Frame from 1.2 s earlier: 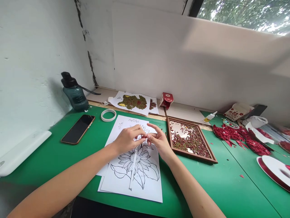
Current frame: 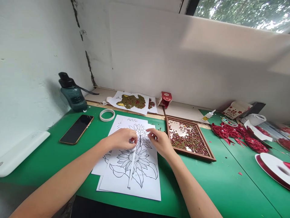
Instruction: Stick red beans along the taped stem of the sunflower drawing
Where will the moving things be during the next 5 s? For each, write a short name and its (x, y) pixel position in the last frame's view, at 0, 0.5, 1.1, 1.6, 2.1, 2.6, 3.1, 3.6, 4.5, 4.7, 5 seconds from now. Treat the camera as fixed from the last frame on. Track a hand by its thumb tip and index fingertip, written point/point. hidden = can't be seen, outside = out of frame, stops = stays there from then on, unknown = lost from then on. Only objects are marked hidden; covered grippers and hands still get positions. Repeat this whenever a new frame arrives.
left hand: (133, 144)/(134, 146) (133, 144)/(134, 146) (133, 144)/(133, 146) (135, 144)/(134, 145) (135, 145)/(135, 144) (135, 142)/(136, 143) (139, 139)/(140, 138) (139, 139)/(141, 139) (134, 142)/(136, 143) stops
right hand: (150, 135)/(145, 132) (150, 134)/(145, 132) (168, 133)/(164, 127) (164, 137)/(158, 130) (164, 138)/(156, 129) (145, 139)/(142, 127) (141, 136)/(143, 125) (140, 139)/(142, 126) (142, 144)/(138, 129) (142, 146)/(135, 132) (141, 147)/(134, 132)

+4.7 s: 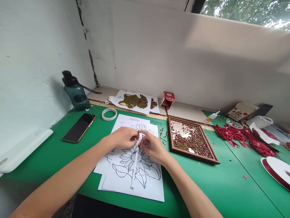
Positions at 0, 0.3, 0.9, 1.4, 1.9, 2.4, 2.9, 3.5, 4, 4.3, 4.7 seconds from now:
left hand: (135, 141)/(136, 142) (137, 142)/(137, 144) (137, 143)/(136, 144) (137, 143)/(136, 144) (140, 145)/(136, 143) (141, 145)/(135, 142) (141, 145)/(135, 142) (142, 144)/(135, 142) (142, 139)/(142, 138) (142, 140)/(143, 140) (142, 140)/(143, 140)
right hand: (144, 146)/(137, 132) (143, 147)/(136, 132) (142, 147)/(136, 132) (143, 147)/(136, 133) (155, 136)/(150, 125) (169, 135)/(165, 125) (170, 135)/(166, 125) (169, 135)/(164, 126) (150, 137)/(150, 123) (145, 139)/(146, 124) (145, 139)/(146, 125)

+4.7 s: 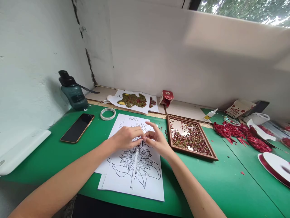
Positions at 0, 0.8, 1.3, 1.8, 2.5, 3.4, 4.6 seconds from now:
left hand: (141, 139)/(142, 139) (136, 144)/(137, 146) (136, 145)/(137, 147) (135, 145)/(138, 146) (137, 146)/(137, 146) (140, 145)/(138, 145) (137, 143)/(136, 145)
right hand: (144, 137)/(145, 124) (146, 136)/(146, 124) (146, 137)/(145, 125) (146, 136)/(145, 126) (170, 131)/(168, 119) (168, 131)/(164, 120) (141, 146)/(135, 131)

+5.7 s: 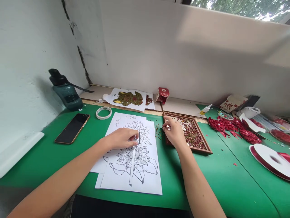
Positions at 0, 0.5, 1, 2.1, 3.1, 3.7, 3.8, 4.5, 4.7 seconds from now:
left hand: (137, 143)/(136, 141) (136, 144)/(136, 142) (137, 144)/(135, 142) (134, 138)/(134, 137) (135, 143)/(133, 138) (136, 150)/(135, 139) (136, 151)/(134, 139) (132, 145)/(132, 140) (131, 145)/(133, 140)
right hand: (166, 128)/(163, 117) (166, 130)/(161, 120) (162, 127)/(158, 116) (140, 138)/(135, 124) (140, 138)/(135, 124) (140, 138)/(136, 125) (139, 139)/(134, 126) (138, 143)/(129, 130) (138, 144)/(128, 131)

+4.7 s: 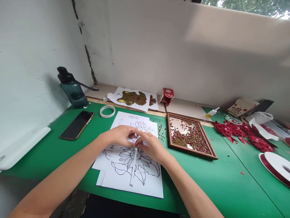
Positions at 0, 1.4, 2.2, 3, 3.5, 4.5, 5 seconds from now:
left hand: (134, 146)/(136, 141) (139, 144)/(139, 139) (138, 145)/(139, 139) (140, 145)/(139, 138) (139, 145)/(137, 138) (140, 146)/(137, 139) (135, 141)/(135, 136)
right hand: (140, 144)/(131, 131) (150, 136)/(143, 123) (149, 135)/(143, 123) (150, 134)/(144, 123) (169, 130)/(166, 118) (166, 131)/(162, 120) (167, 130)/(163, 121)

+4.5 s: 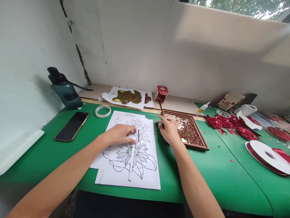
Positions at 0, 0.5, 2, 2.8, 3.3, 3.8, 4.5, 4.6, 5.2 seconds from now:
left hand: (136, 142)/(134, 136) (132, 138)/(132, 133) (134, 138)/(133, 134) (130, 135)/(132, 137) (130, 132)/(133, 132) (128, 133)/(133, 136) (128, 116)/(127, 119) (123, 111)/(121, 102) (135, 138)/(138, 121)
right hand: (162, 126)/(157, 116) (162, 126)/(158, 117) (141, 131)/(134, 124) (142, 131)/(135, 124) (143, 130)/(136, 123) stops

